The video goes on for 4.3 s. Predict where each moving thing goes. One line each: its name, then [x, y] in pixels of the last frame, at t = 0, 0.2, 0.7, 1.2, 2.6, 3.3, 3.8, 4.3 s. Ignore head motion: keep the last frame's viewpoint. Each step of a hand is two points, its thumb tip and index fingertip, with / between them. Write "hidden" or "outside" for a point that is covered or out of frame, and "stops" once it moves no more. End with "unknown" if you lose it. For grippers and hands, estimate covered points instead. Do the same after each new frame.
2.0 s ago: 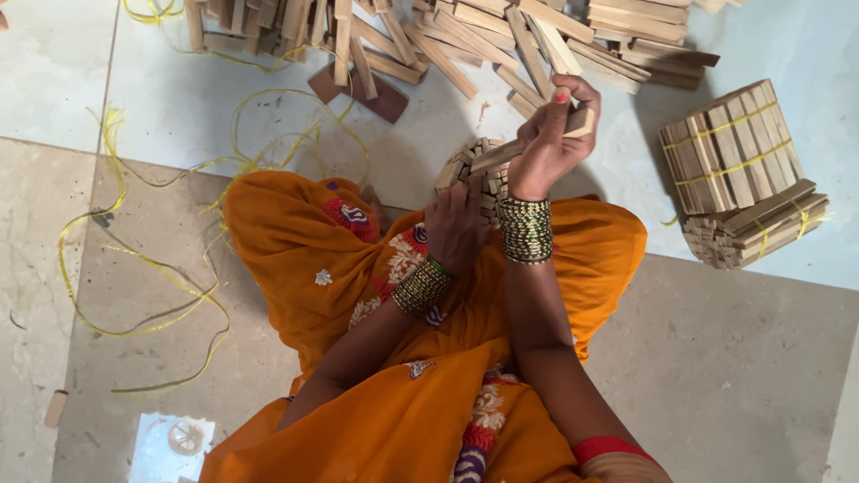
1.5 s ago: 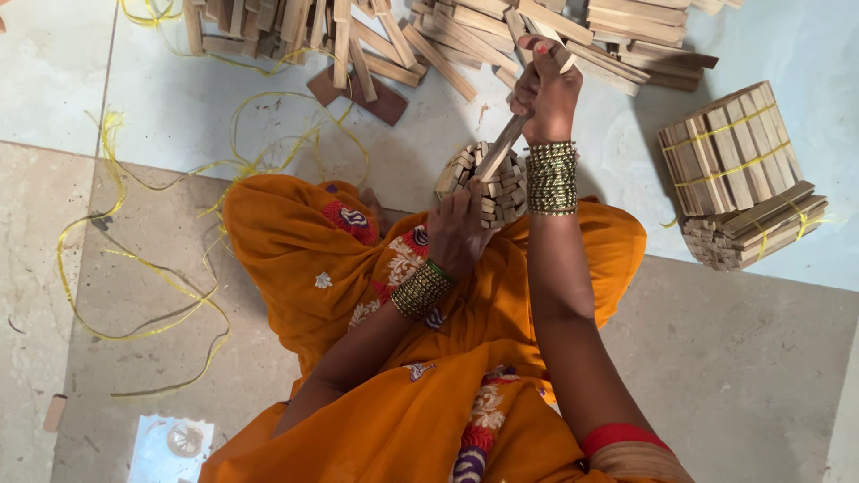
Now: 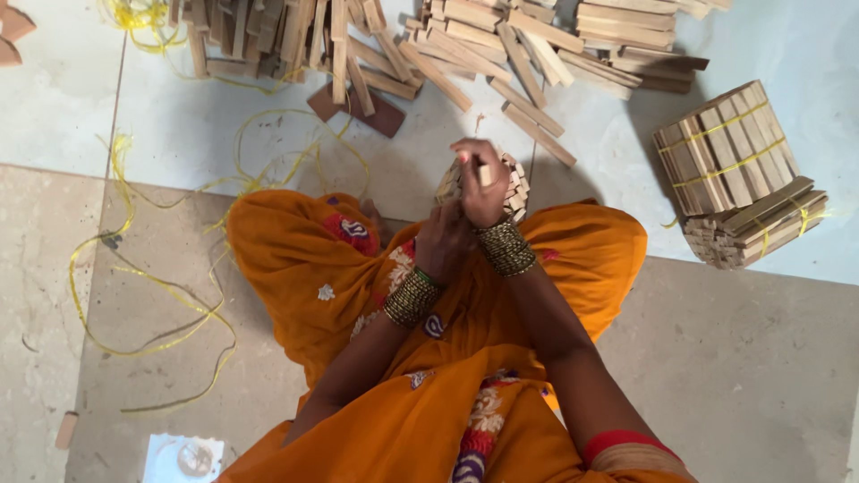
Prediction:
round bundle of wooden sticks tied with yellow string: [489, 188] [477, 188] [479, 201] [486, 192] [495, 196] [495, 196] [475, 184] [466, 172]
left hand: [475, 227]/[473, 209] [465, 219]/[463, 206] [442, 146]/[470, 132] [458, 159]/[475, 146] [500, 165]/[482, 105] [436, 129]/[438, 78] [430, 157]/[453, 130] [399, 121]/[406, 93]
right hand: [466, 146]/[460, 144] [491, 165]/[513, 100] [419, 156]/[434, 85] [412, 151]/[431, 87] [562, 114]/[598, 33] [596, 137]/[574, 102] [532, 144]/[487, 141] [550, 147]/[509, 145]

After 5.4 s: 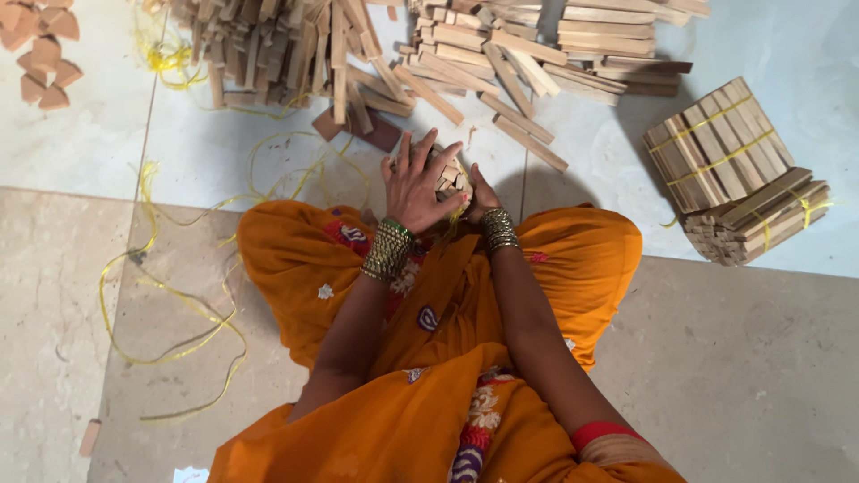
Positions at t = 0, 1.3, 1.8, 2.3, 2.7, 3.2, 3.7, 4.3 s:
round bundle of wooden sticks tied with yellow string: [443, 180] [413, 171] [433, 176] [441, 174] [455, 173] [484, 177] [495, 174] [479, 171]
left hand: [465, 197]/[456, 143] [342, 145]/[359, 134] [353, 155]/[379, 134] [362, 162]/[388, 132] [416, 173]/[415, 139] [452, 196]/[444, 153] [474, 212]/[468, 173] [479, 210]/[464, 179]
right hand: [474, 149]/[453, 162] [479, 143]/[445, 144] [484, 153]/[463, 156] [510, 149]/[470, 152] [514, 150]/[469, 149] [510, 148]/[497, 149] [563, 135]/[542, 131] [496, 132]/[497, 123]

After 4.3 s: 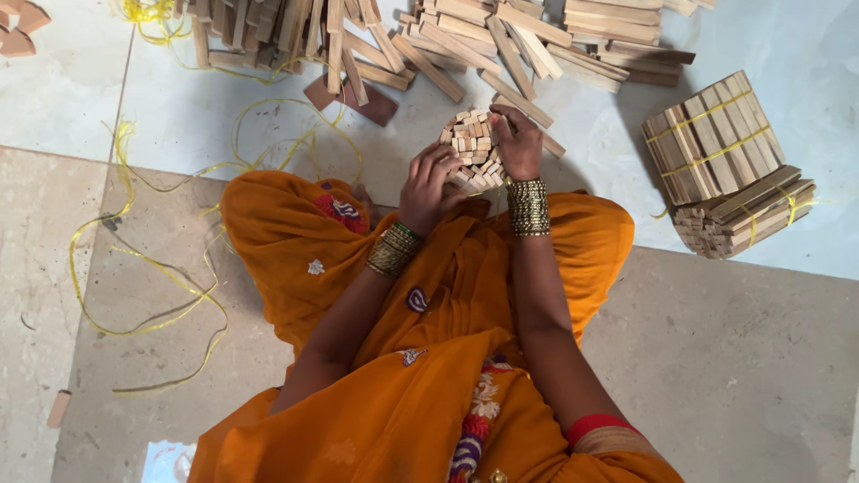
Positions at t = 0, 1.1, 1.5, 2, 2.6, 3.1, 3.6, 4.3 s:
round bundle of wooden sticks tied with yellow string: [475, 152] [465, 152] [453, 156] [454, 157] [454, 157] [430, 173] [430, 181] [427, 188]
left hand: [473, 192]/[459, 159] [361, 82]/[375, 41] [393, 142]/[419, 111] [360, 135]/[384, 103] [368, 145]/[384, 117] [391, 157]/[421, 133] [370, 159]/[400, 135] [381, 147]/[423, 142]
right hand: [495, 113]/[495, 103] [610, 103]/[580, 58] [517, 92]/[480, 59] [595, 53]/[531, 20] [550, 49]/[482, 39] [451, 82]/[405, 90] [442, 114]/[402, 140] [455, 127]/[435, 141]

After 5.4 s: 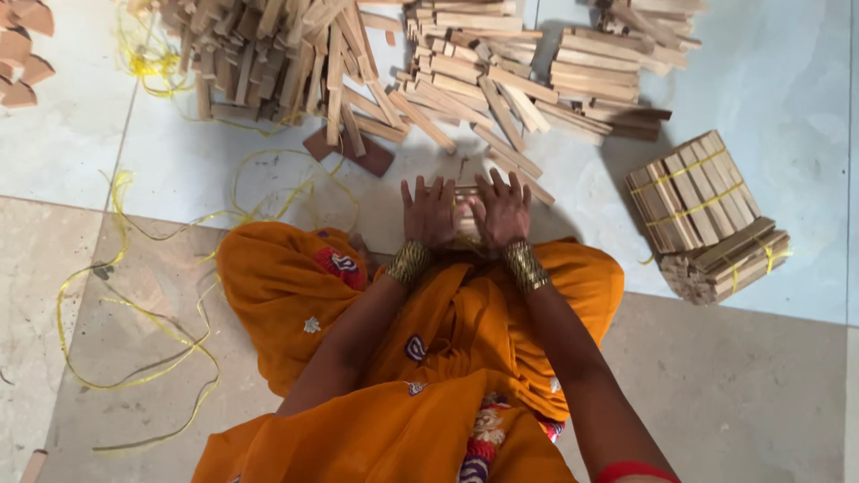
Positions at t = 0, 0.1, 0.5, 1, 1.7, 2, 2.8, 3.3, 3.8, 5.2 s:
round bundle of wooden sticks tied with yellow string: [466, 217] [466, 199] [467, 210] [453, 212] [470, 208] [456, 207] [407, 173] [425, 204] [405, 200] [449, 213]
left hand: [468, 202]/[451, 174] [465, 176]/[449, 162] [461, 173]/[460, 144] [440, 95]/[425, 41] [438, 168]/[436, 145] [387, 179]/[419, 170] [353, 179]/[396, 160] [379, 187]/[413, 172] [396, 196]/[425, 181] [402, 177]/[420, 162]
right hand: [469, 194]/[479, 167] [466, 168]/[478, 143] [485, 167]/[493, 143] [461, 156]/[480, 114] [510, 150]/[501, 139] [529, 165]/[500, 168] [531, 174]/[477, 155] [479, 203]/[465, 173] [447, 220]/[457, 174] [479, 206]/[451, 194]

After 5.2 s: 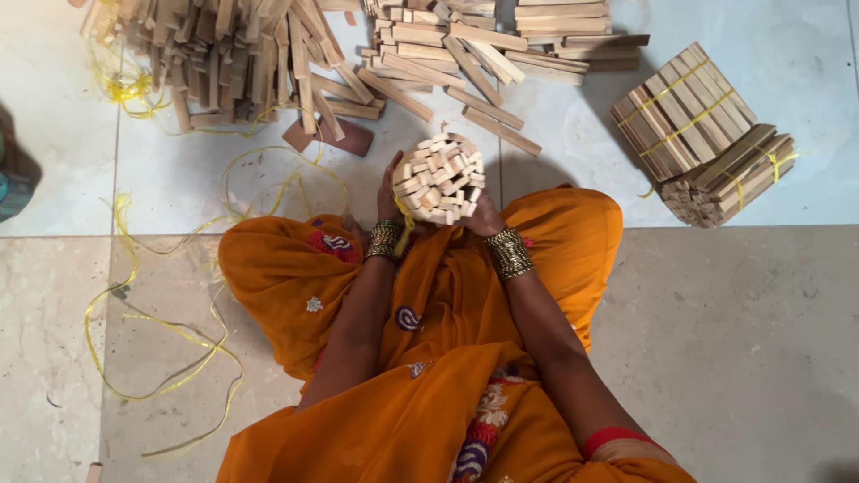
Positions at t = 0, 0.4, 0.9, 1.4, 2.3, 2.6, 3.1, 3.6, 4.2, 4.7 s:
flat wooden stick: [502, 131] [502, 131] [502, 131] [502, 131] [502, 131] [502, 131] [502, 131] [502, 131] [499, 137] [517, 149]
left hand: [387, 152]/[402, 136] [383, 154]/[394, 140] [460, 209]/[447, 170] [449, 207]/[443, 183] [428, 217]/[437, 192] [424, 216]/[432, 191] [423, 216]/[429, 189] [435, 203]/[431, 194] [431, 200]/[426, 187] [431, 196]/[418, 176]
right hand: [468, 168]/[439, 163] [426, 221]/[440, 148] [452, 217]/[448, 166] [473, 212]/[457, 182] [477, 213]/[454, 192] [464, 214]/[443, 188] [450, 213]/[439, 189] [464, 214]/[439, 188] [512, 153]/[526, 130] [542, 146]/[544, 135]

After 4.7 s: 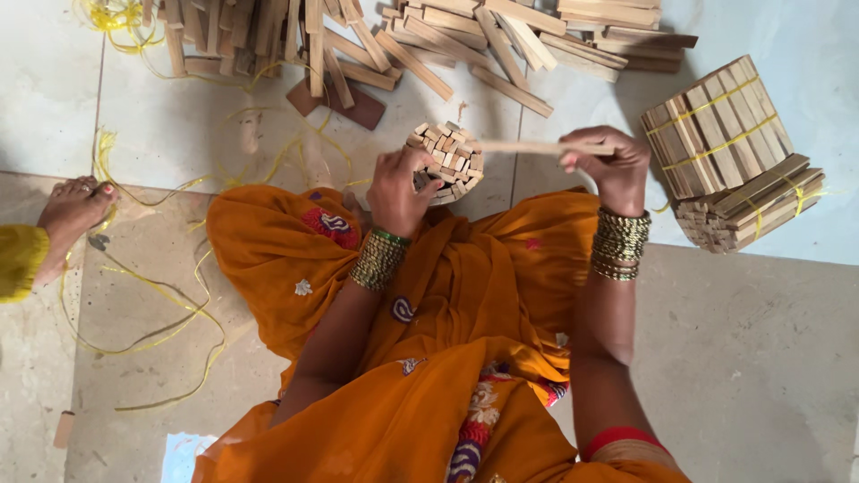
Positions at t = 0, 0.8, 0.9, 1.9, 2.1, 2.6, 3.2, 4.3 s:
flat wooden stick: [537, 148] [504, 174] [504, 179] [510, 179] [509, 186] [518, 180] [507, 171] [493, 172]
left hand: [439, 183]/[427, 161] [439, 190]/[433, 175] [437, 195]/[432, 183] [436, 205]/[442, 190] [443, 206]/[442, 180] [416, 189]/[442, 180] [417, 191]/[440, 181] [416, 198]/[441, 180]
right hand: [563, 147]/[568, 136] [537, 172]/[534, 160] [538, 175]/[535, 166] [538, 181]/[532, 171] [544, 192]/[536, 180] [549, 182]/[544, 170] [541, 172]/[534, 162] [546, 168]/[519, 157]

